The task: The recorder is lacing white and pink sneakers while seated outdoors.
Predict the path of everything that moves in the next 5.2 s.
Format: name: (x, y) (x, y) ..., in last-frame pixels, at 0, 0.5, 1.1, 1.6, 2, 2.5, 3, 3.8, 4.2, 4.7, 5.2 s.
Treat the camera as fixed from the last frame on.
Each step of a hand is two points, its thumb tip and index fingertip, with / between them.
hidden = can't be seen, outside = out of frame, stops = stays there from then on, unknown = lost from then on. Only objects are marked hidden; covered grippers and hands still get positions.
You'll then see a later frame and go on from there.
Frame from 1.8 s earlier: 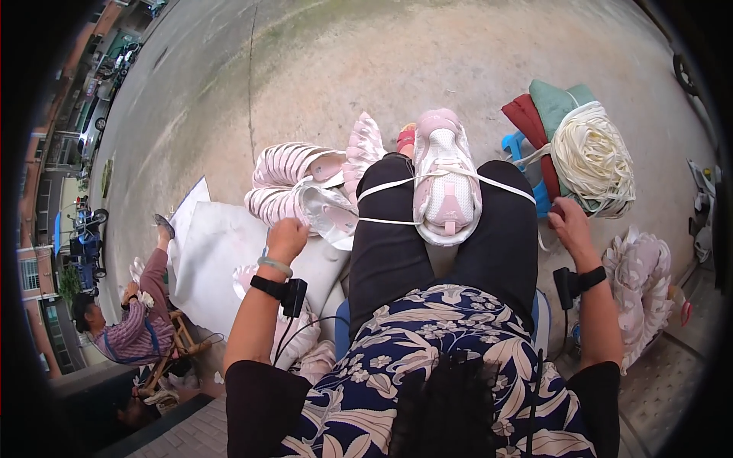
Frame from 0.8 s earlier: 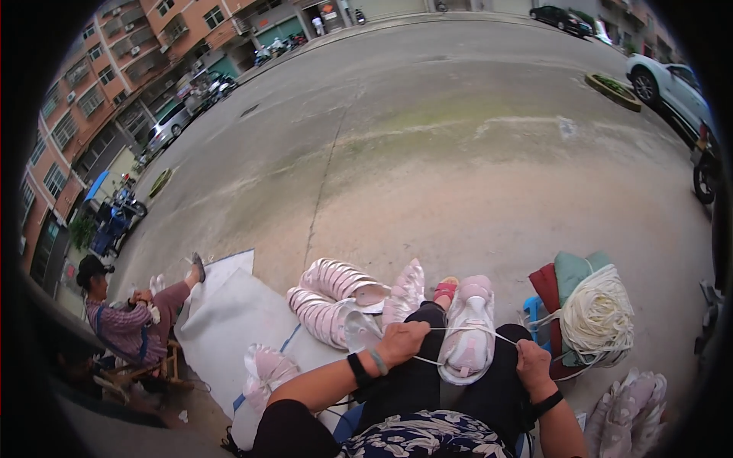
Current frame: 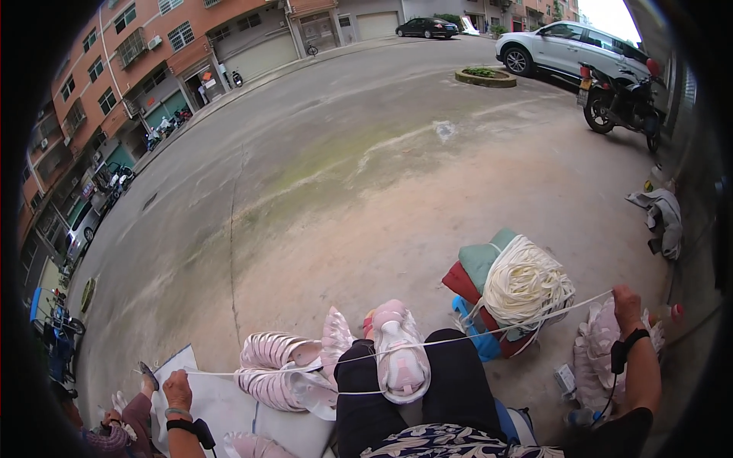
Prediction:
white shoelace: (400, 347) (400, 356) (399, 347) (398, 347) (399, 348) (399, 348) (399, 347) (400, 346) (391, 349) (390, 348) (384, 350)
left hand: (183, 375)/(184, 377) (305, 386)/(305, 396) (382, 349)/(380, 357) (378, 349)/(379, 356) (375, 350)/(377, 357) (378, 348)/(378, 356) (381, 350)/(380, 356) (388, 349)/(382, 349) (392, 363)/(384, 353) (385, 360)/(384, 359) (380, 358)/(382, 352)
right hand: (616, 292)/(617, 294) (492, 349)/(492, 358) (418, 340)/(420, 345) (419, 339)/(418, 341) (417, 338)/(416, 341) (416, 344)/(419, 343) (418, 344)/(426, 343) (425, 346)/(424, 343) (398, 358)/(397, 355) (389, 356)/(392, 355) (386, 358)/(388, 356)

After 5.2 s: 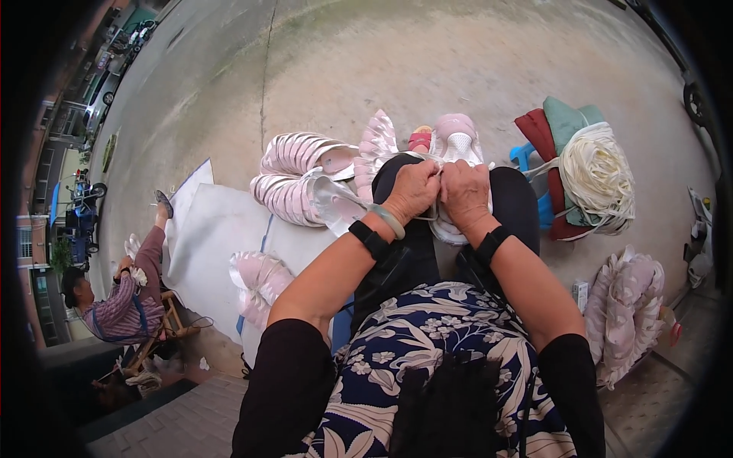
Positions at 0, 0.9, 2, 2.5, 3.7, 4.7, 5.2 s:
white and pink sneaker upper: (457, 160) (461, 178) stops
white shoelace: (443, 166) (462, 173) (469, 170) (465, 170) stops
left hand: (436, 175)/(440, 168) (442, 180)/(443, 167) (453, 180)/(442, 177) (446, 167)/(433, 173) (429, 160)/(425, 166) (440, 170)/(437, 168) (436, 170)/(439, 162)
right hand: (443, 177)/(446, 176) (562, 264)/(567, 263) (487, 196)/(487, 192) (488, 194)/(491, 197) (521, 203)/(521, 205) (571, 246)/(571, 249) (543, 270)/(546, 263)

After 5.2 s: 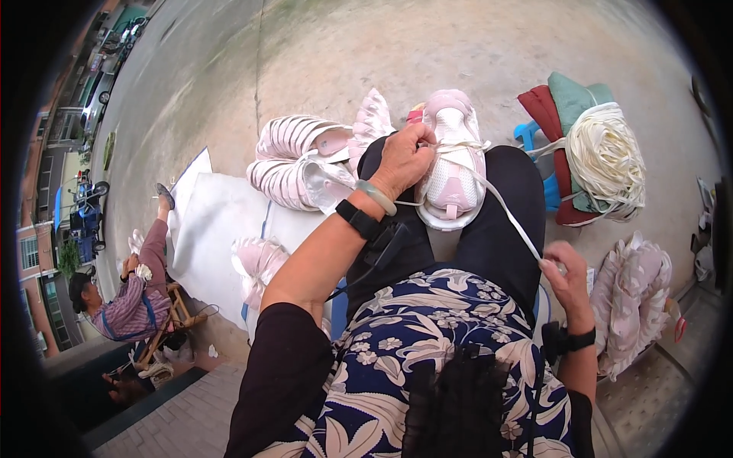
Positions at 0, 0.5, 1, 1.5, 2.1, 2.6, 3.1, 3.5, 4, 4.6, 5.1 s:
white and pink sneaker upper: (454, 160) (463, 160) (470, 162) (470, 165) (472, 163) (460, 162) (458, 163) (461, 162) (463, 163) (462, 163) (468, 166)
white shoelace: (456, 151) (476, 160) (480, 161) (479, 161) (479, 162) (458, 158) (461, 160) stops
left hand: (429, 153)/(432, 144) (464, 157)/(465, 150) (470, 164)/(467, 154) (472, 164)/(470, 157) (468, 159)/(465, 155) (259, 215)/(258, 210) (384, 171)/(384, 157) (450, 180)/(458, 153) (452, 182)/(458, 156) (420, 168)/(415, 173) (400, 182)/(394, 180)
right hand: (546, 262)/(549, 255) (469, 184)/(485, 147) (484, 174)/(489, 157) (487, 177)/(478, 162) (484, 179)/(480, 162) (484, 187)/(490, 165) (482, 190)/(491, 166) (470, 177)/(477, 167) (479, 162)/(494, 173) (475, 155)/(488, 158) (489, 189)/(496, 182)

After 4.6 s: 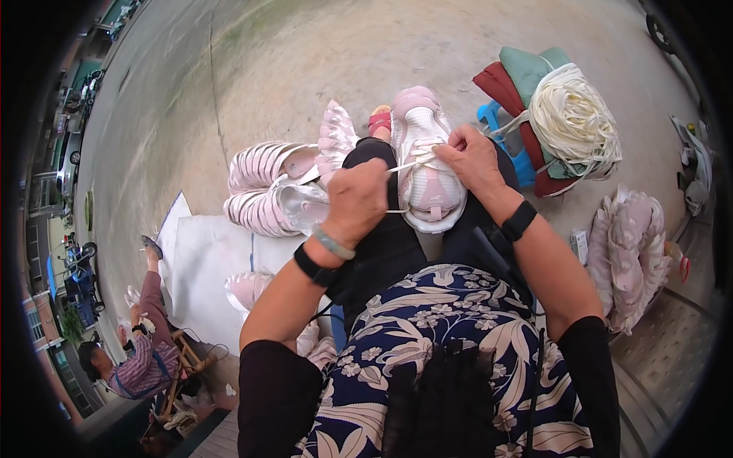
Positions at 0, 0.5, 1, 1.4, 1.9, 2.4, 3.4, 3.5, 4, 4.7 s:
left hand: (386, 174)/(382, 180) (369, 192)/(363, 191) (331, 177)/(338, 168) (340, 188)/(339, 189) (449, 312)/(440, 306) (403, 296)/(394, 293) (220, 243)/(219, 245) (215, 243)/(214, 246) (195, 241)/(191, 249) (410, 147)/(405, 157)
right hand: (438, 149)/(453, 148) (459, 180)/(464, 171) (486, 168)/(493, 171) (480, 170)/(483, 170) (452, 165)/(447, 160) (447, 142)/(444, 143) (600, 224)/(607, 224) (608, 217)/(612, 218) (648, 197)/(646, 196) (461, 159)/(457, 162)

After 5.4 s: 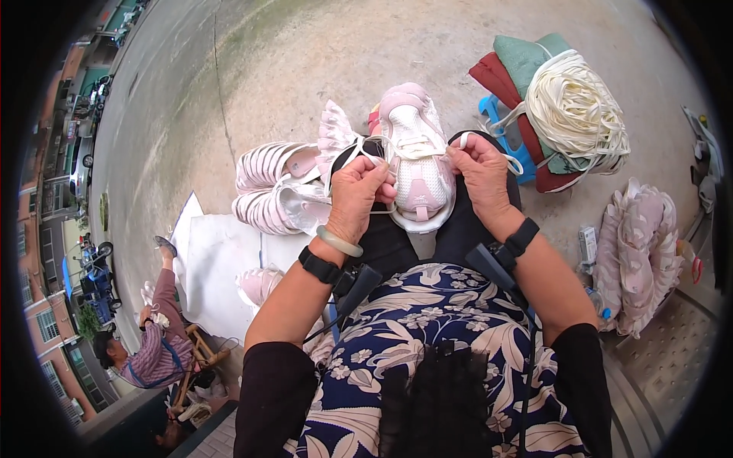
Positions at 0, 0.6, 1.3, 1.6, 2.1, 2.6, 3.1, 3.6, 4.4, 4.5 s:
white and pink sneaker upper: (416, 159) (415, 157) (412, 160) (410, 161) (408, 159) (399, 152) (397, 161) (403, 157) stops
white shoelace: (415, 147) (415, 146) (417, 151) (417, 150) (411, 146) (388, 147) (400, 143) (413, 147) (403, 150) (404, 149)
left hand: (385, 164)/(387, 171) (383, 163)/(384, 171) (398, 158)/(385, 157) (409, 191)/(395, 158) (401, 174)/(399, 158) (386, 177)/(384, 157) (382, 174)/(383, 155) (378, 170)/(370, 155) (366, 156)/(370, 151) (369, 157)/(373, 152)
right hand: (451, 149)/(452, 149) (443, 158)/(446, 153) (442, 178)/(444, 171) (430, 185)/(424, 179) (429, 170)/(427, 163) (400, 173)/(402, 171) (426, 173)/(428, 174) (546, 220)/(549, 217) (527, 157)/(525, 157) (543, 160)/(541, 159)

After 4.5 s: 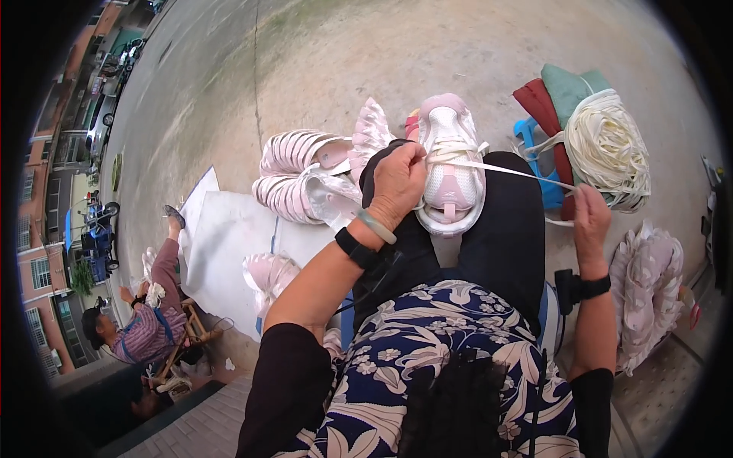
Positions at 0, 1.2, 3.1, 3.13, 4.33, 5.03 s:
white shoelace: (452, 157) (591, 251) hidden hidden hidden (445, 152)
left hand: (416, 158)/(420, 155) (575, 259)/(582, 239) unknown
right hand: (579, 190)/(576, 189) (615, 274)/(627, 257) unknown

